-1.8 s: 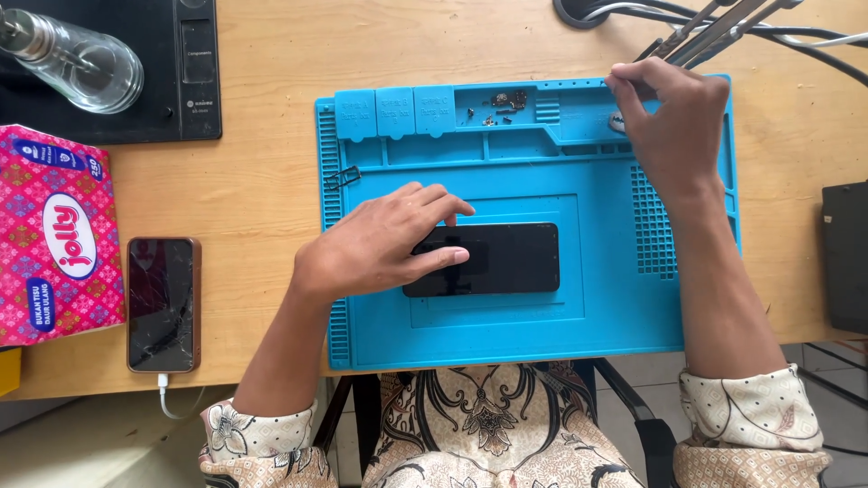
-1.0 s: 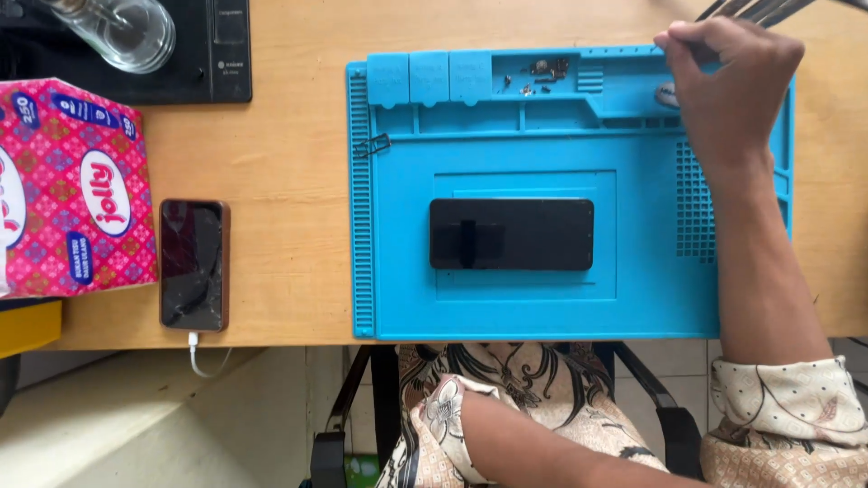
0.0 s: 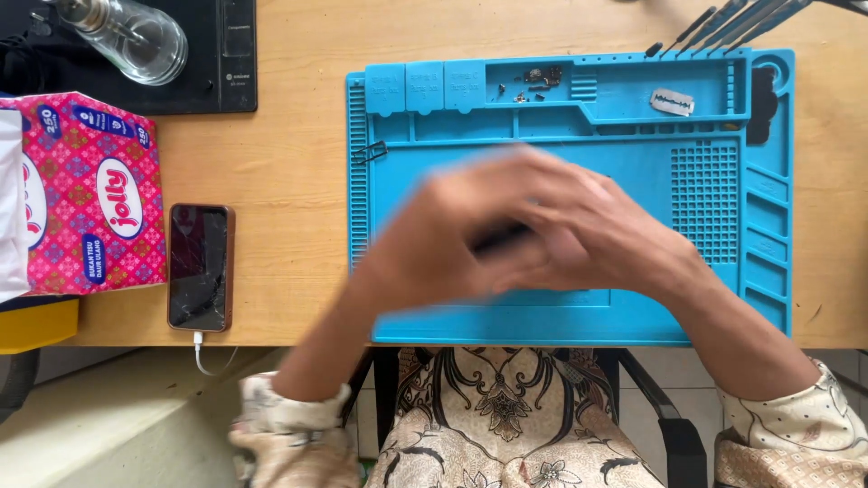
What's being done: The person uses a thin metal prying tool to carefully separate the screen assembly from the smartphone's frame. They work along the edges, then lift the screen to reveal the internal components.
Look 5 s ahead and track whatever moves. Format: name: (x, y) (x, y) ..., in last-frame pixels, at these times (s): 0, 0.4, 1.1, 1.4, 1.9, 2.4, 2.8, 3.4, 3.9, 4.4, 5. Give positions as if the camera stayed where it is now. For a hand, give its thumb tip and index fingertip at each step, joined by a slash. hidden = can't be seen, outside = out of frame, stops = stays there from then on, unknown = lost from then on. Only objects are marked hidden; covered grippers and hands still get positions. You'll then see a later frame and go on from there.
black smartphone body: (505, 239) (518, 222) (523, 188) (516, 212) (526, 193) (656, 103) (602, 96) (554, 280) (527, 128) (517, 204) (519, 213)
gray-green phone back cover: hidden hidden (479, 193) (476, 220) (489, 203) (498, 217) (522, 245) (523, 238) stops
left hand: (565, 239)/(596, 213) (477, 146)/(486, 138) (521, 268)/(508, 137) (510, 295)/(482, 164) (506, 274)/(500, 157) (453, 251)/(492, 153) (457, 316)/(499, 241) (529, 234)/(540, 179) (482, 155)/(486, 105) (510, 194)/(521, 170) (511, 204)/(524, 179)
right hand: (502, 280)/(492, 217) (513, 272)/(497, 187) (518, 258)/(531, 156) (520, 280)/(536, 177) (539, 267)/(553, 153) (732, 87)/(612, 62) (696, 49)/(569, 68) (638, 118)/(531, 165) (616, 113)/(567, 78) (516, 169)/(516, 147) (517, 176)/(523, 131)

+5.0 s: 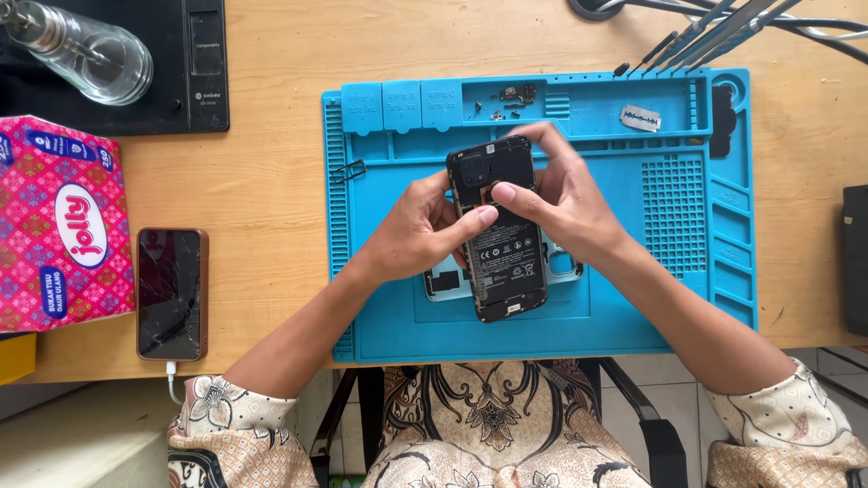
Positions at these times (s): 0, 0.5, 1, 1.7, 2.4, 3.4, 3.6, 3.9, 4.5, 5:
black smartphone body: (498, 229) (497, 251) (494, 252) (486, 200) (518, 241) (477, 168) (527, 232) (524, 241) (561, 243) (561, 243)
gray-green phone back cover: (461, 274) (461, 274) (461, 274) (461, 274) (461, 274) (588, 193) (696, 141) (673, 175) (497, 121) (505, 205)
left hand: (489, 216)/(501, 191) (488, 232)/(500, 216) (480, 226)/(505, 205) (444, 196)/(470, 161) (495, 292)/(511, 156) (460, 234)/(416, 88) (495, 281)/(510, 157) (504, 297)/(531, 192) (479, 184)/(463, 158) (511, 227)/(511, 200)
right hand: (494, 189)/(498, 143) (512, 183)/(483, 152) (544, 174)/(485, 135) (507, 228)/(473, 151) (529, 187)/(518, 171) (598, 237)/(577, 147) (679, 197)/(710, 106) (631, 219)/(716, 115) (565, 150)/(626, 3) (533, 160)/(524, 155)

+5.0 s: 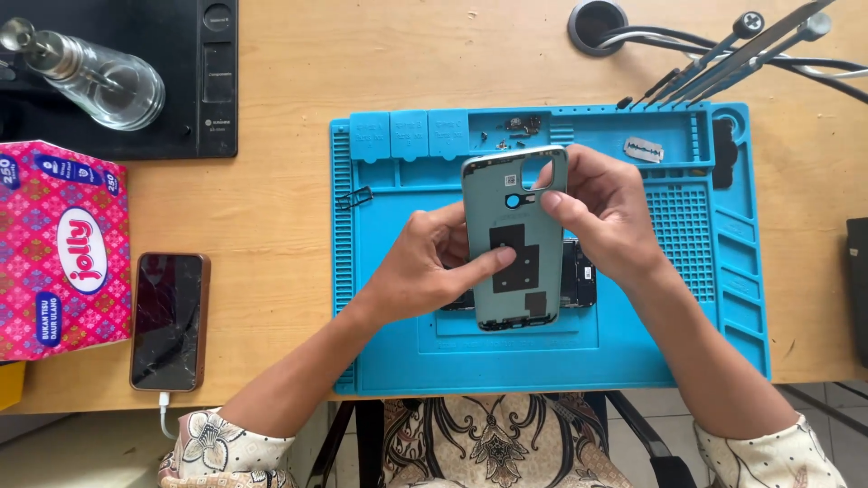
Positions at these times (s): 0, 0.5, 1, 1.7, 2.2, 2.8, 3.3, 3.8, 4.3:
gray-green phone back cover: (515, 240) (517, 267) (513, 274) (509, 271) (493, 227) (497, 180) (480, 226) (484, 244) (463, 225)
left hand: (519, 260)/(519, 233) (506, 257)/(512, 228) (502, 263)/(506, 242) (492, 260)/(489, 167) (470, 212)/(436, 119) (427, 207)/(404, 97) (465, 209)/(466, 175) (472, 232)/(482, 205) (449, 197)/(433, 203)
right hand: (540, 194)/(531, 188) (538, 207)/(527, 197) (519, 208)/(511, 201) (555, 184)/(521, 190) (550, 173)/(512, 193) (551, 195)/(477, 179) (514, 215)/(505, 214) (508, 235)/(496, 232) (486, 259)/(487, 185)

